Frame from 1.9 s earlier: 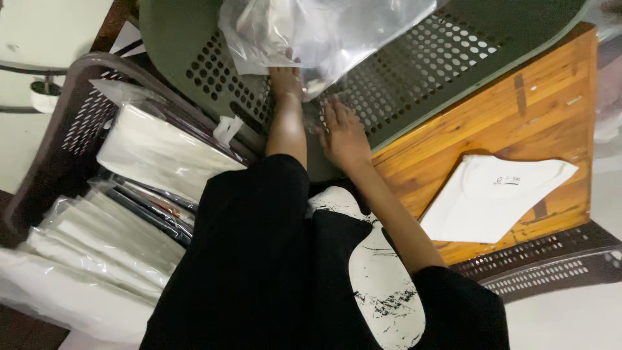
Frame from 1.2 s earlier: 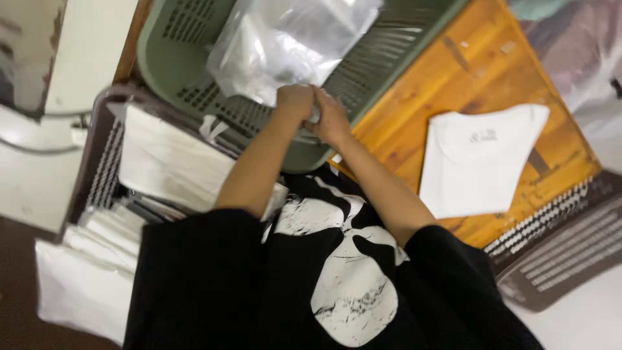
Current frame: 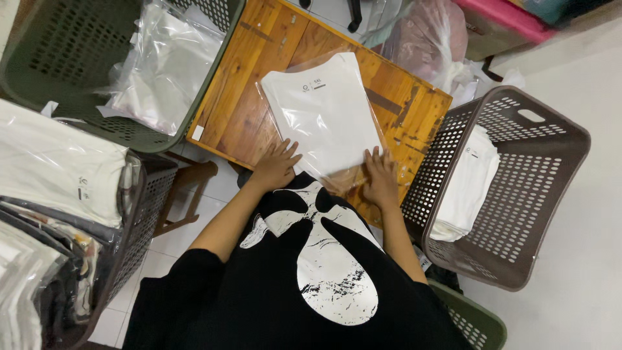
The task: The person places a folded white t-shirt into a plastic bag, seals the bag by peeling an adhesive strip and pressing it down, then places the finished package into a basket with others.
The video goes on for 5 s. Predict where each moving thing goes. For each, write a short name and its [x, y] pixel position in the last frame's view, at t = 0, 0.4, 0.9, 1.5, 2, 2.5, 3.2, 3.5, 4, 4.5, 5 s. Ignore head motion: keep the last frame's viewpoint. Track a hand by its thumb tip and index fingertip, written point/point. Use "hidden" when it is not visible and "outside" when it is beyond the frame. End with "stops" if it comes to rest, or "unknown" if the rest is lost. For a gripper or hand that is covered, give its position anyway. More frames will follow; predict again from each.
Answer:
folded white t-shirt: [323, 115] [323, 115] [323, 115] [323, 115] [324, 117] [324, 121] [369, 170] [368, 172] [364, 177] [359, 174] [360, 165]
clear plastic bag: [321, 119] [323, 114] [322, 118] [321, 119] [281, 103] [261, 100] [255, 100] [258, 94] [277, 90] [287, 82] [300, 81]
left hand: [290, 173]/[300, 156] [294, 168]/[298, 144] [294, 172]/[298, 147] [294, 171]/[298, 148] [270, 159]/[267, 141] [298, 163]/[278, 132] [285, 156]/[281, 135] [283, 144]/[280, 143] [299, 120]/[288, 120] [312, 125]/[305, 114] [306, 141]/[309, 121]
right hand: [368, 184]/[366, 151] [358, 171]/[359, 154] [352, 171]/[359, 155] [352, 171]/[359, 154] [330, 158]/[330, 140] [329, 147]/[341, 122] [382, 160]/[389, 141] [360, 130]/[374, 117] [345, 138]/[345, 126] [333, 142]/[328, 131] [339, 119]/[339, 110]

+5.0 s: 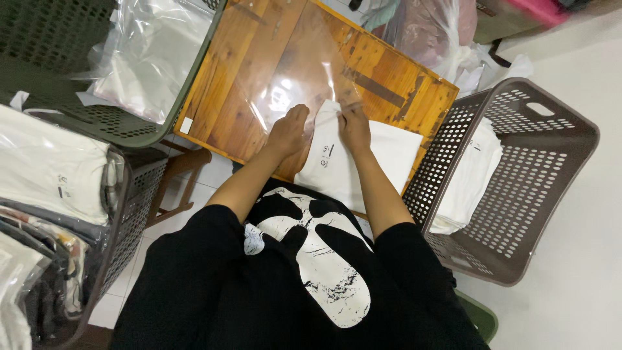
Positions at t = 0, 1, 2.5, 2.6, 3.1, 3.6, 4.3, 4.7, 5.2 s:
folded white t-shirt: [360, 160] [364, 152] [364, 146] [363, 146] [361, 139] [360, 136] [354, 133] stops
clear plastic bag: [296, 70] [296, 71] [304, 75] [304, 75] [305, 69] [307, 67] [309, 63] stops
left hand: [303, 136]/[307, 114] [292, 144]/[295, 138] [292, 143]/[289, 143] [293, 144]/[290, 144] [297, 144]/[296, 139] [292, 140]/[290, 141] [290, 133]/[289, 136] [291, 131]/[288, 129] [280, 126]/[279, 106]
right hand: [338, 112]/[338, 102] [315, 176]/[317, 154] [301, 155]/[300, 144] [301, 154]/[301, 143] [298, 140]/[301, 136] [306, 161]/[299, 144] [302, 153]/[294, 134] [299, 151]/[294, 132] [290, 131]/[299, 120]

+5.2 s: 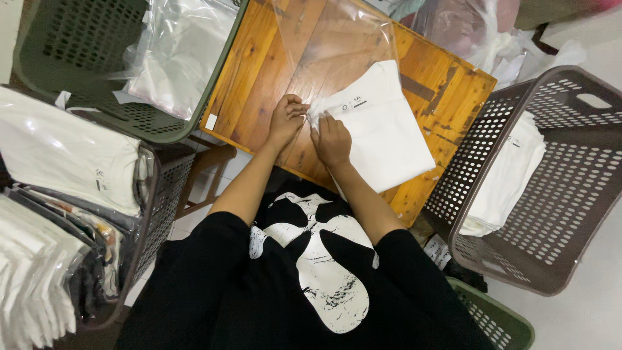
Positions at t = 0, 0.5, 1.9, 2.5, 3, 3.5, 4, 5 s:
folded white t-shirt: [373, 128] [369, 127] [369, 124] [369, 125] [359, 129] [360, 130] [367, 143] [372, 149]
clear plastic bag: [335, 54] [335, 53] [330, 50] [329, 56] [331, 50] [375, 71] [387, 87] [379, 136]
left hand: [301, 120]/[300, 100] [312, 104]/[301, 90] [307, 117]/[307, 115] [306, 122]/[305, 119] [309, 122]/[310, 115] [316, 88]/[319, 83] [324, 127]/[327, 122] [306, 178]/[310, 173]
right hand: [310, 126]/[320, 114] [323, 124]/[321, 115] [310, 125]/[311, 102] [312, 142]/[312, 116] [408, 86]/[410, 80] [411, 118]/[410, 116] [415, 148]/[415, 148] [394, 206]/[392, 209]

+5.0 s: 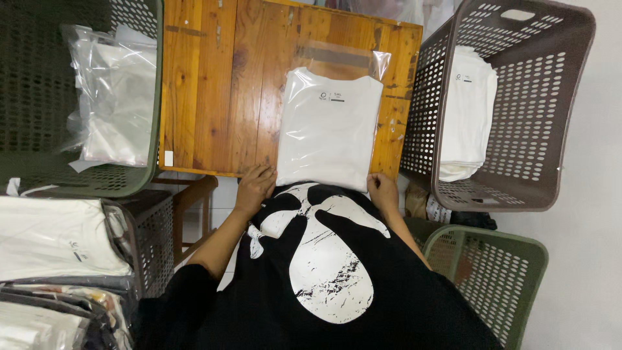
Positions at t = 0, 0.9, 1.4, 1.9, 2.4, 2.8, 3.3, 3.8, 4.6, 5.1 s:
folded white t-shirt: [328, 129] [334, 108] [335, 93] [335, 84] [342, 100] [349, 103] [354, 94] [359, 102] [350, 103] [351, 100]
clear plastic bag: [330, 115] [337, 96] [336, 88] [336, 84] [343, 102] [350, 103] [355, 94] [359, 102] [350, 103] [351, 100]
left hand: [277, 178]/[279, 173] [288, 154]/[291, 147] [283, 144]/[278, 132] [281, 133]/[278, 129] [309, 156]/[314, 150] [331, 148]/[333, 141] [352, 147]/[354, 144] [378, 163]/[378, 163] [347, 185]/[368, 173] [352, 182]/[368, 166]
right hand: [370, 176]/[370, 179] [361, 164]/[361, 156] [361, 153]/[367, 149] [364, 144]/[365, 138] [363, 166]/[376, 151] [343, 184]/[337, 173] [317, 114]/[314, 95] [323, 91]/[321, 71] [300, 91]/[294, 70] [301, 94]/[292, 75]

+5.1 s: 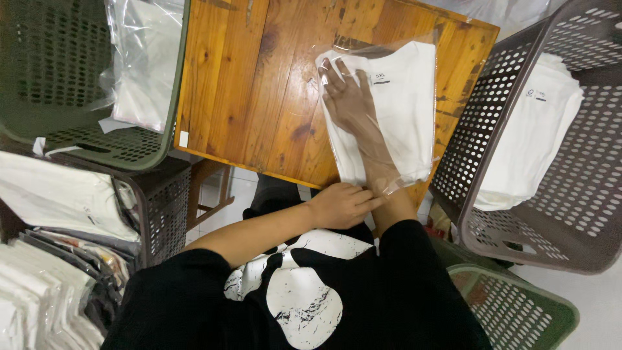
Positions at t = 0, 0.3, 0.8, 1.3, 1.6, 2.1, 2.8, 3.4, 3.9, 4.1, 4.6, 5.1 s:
folded white t-shirt: [382, 115] [387, 140] [385, 152] [383, 101] [380, 100] [376, 89] [355, 77] [344, 96] [341, 102] [337, 105] [339, 102] [340, 100]
clear plastic bag: [382, 115] [387, 142] [385, 154] [382, 105] [380, 104] [375, 94] [357, 84] [343, 103] [340, 109] [337, 112] [339, 108] [340, 106]
left hand: [363, 208]/[385, 196] [339, 139]/[338, 113] [334, 133]/[334, 106] [346, 178]/[339, 133] [341, 177]/[330, 142] [325, 160]/[316, 135] [322, 158]/[315, 137] [292, 171]/[290, 141] [314, 146]/[308, 114] [320, 143]/[309, 105] [343, 84]/[341, 50] [334, 72]/[314, 34]
right hand: [326, 95]/[321, 71] [337, 128]/[339, 102] [354, 183]/[364, 157] [350, 130]/[364, 104] [346, 157]/[359, 131] [339, 140]/[357, 114] [352, 147]/[357, 121] [364, 188]/[367, 190] [359, 133]/[376, 108] [366, 111]/[384, 87] [344, 83]/[351, 52] [370, 76]/[378, 45]

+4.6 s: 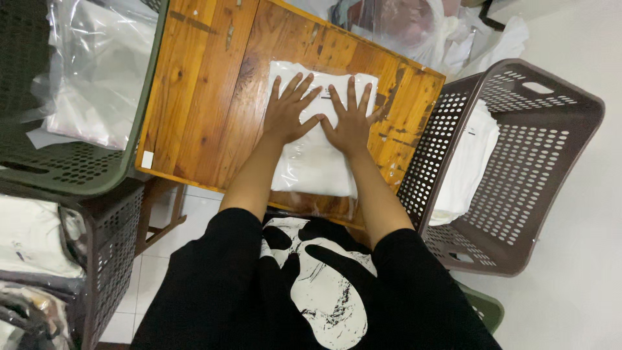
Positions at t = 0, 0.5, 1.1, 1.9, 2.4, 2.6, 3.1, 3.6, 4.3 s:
folded white t-shirt: [318, 128] [319, 126] [316, 129] [318, 132] [314, 137] [313, 138] [311, 132] [308, 143] [304, 149]
clear plastic bag: [318, 134] [318, 132] [316, 134] [317, 136] [313, 140] [313, 140] [311, 138] [308, 148] [312, 152]
left hand: [322, 112]/[322, 81] [314, 101]/[297, 64] [292, 170]/[285, 142] [266, 191]/[259, 175] [252, 189]/[253, 173] [248, 178]/[254, 170] [249, 176]/[259, 173] [276, 195]/[276, 187] [231, 154]/[233, 144]
right hand: [322, 111]/[330, 84] [347, 107]/[354, 79] [333, 173]/[345, 148] [354, 200]/[358, 185] [356, 204]/[369, 180] [363, 197]/[361, 185] [329, 202]/[336, 189] [289, 203]/[312, 170] [361, 177]/[367, 156]

